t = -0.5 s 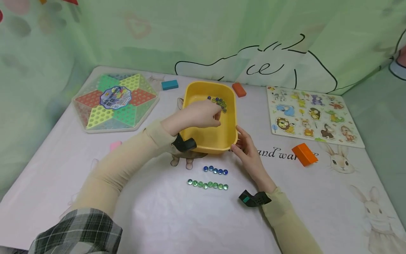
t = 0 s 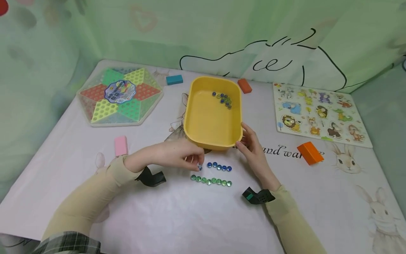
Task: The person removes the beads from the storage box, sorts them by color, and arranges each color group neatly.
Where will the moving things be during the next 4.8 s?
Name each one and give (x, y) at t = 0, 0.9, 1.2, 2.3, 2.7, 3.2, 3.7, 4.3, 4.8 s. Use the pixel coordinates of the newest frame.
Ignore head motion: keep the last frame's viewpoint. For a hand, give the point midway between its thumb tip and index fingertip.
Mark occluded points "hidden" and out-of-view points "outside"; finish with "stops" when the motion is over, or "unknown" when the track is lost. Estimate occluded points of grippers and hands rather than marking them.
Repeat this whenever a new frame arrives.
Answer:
blue glass bead: hidden hidden hidden hidden hidden hidden hidden (209, 128) (196, 161)
left hand: (209, 167) (208, 165) (213, 165) (232, 143) (241, 103) (240, 106) (238, 110) (219, 129) (206, 162)

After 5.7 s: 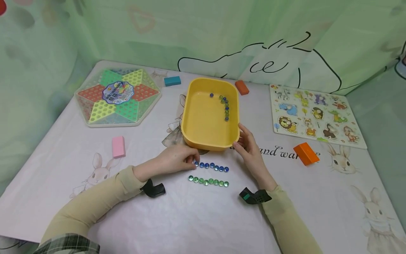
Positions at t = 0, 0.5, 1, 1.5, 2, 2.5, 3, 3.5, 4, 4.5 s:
blue glass bead: hidden (227, 121) (227, 121) (227, 121) (227, 121) (224, 122) (221, 123) (191, 160) stops
left hand: (207, 165) (206, 164) (228, 142) (241, 109) (237, 118) (236, 119) (229, 126) (201, 160) stops

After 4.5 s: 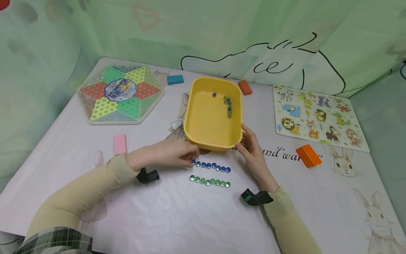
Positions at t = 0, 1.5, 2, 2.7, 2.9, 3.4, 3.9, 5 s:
green glass bead: hidden hidden hidden (205, 140) (192, 160) (185, 165) (187, 176) (187, 177)
left hand: (204, 163) (240, 116) (238, 118) (213, 141) (201, 159) (194, 166) (196, 176) (231, 141)

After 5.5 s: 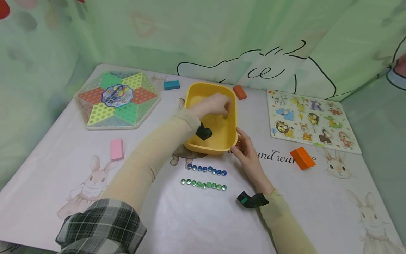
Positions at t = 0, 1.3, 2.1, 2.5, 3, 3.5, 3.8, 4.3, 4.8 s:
green glass bead: hidden hidden (179, 170) (176, 177) stops
left hand: (237, 113) (233, 119) (187, 169) (184, 177) (185, 178) (200, 164) (232, 120) (233, 112) (232, 116)

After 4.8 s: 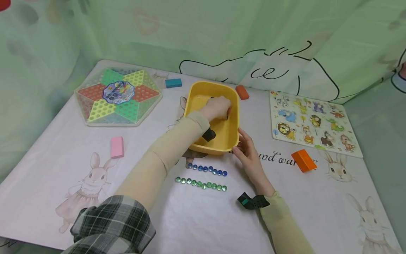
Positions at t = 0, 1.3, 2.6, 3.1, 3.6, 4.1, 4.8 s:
left hand: (235, 116) (194, 164) (195, 162) (236, 117) (241, 101) (237, 109) (234, 115)

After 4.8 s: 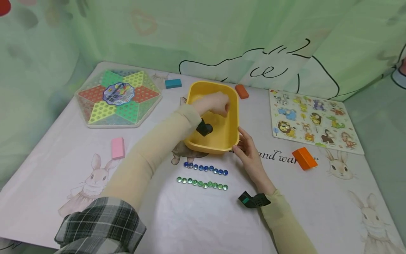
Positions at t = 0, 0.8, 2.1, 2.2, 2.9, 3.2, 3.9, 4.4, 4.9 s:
green glass bead: hidden (189, 143) (174, 178) stops
blue glass bead: hidden (227, 114) (227, 114) (227, 114) (227, 114) (227, 114) hidden hidden (196, 139)
left hand: (233, 114) (198, 144) (186, 173) (190, 170) (241, 111) (238, 108) (236, 118) (229, 121) (206, 141)

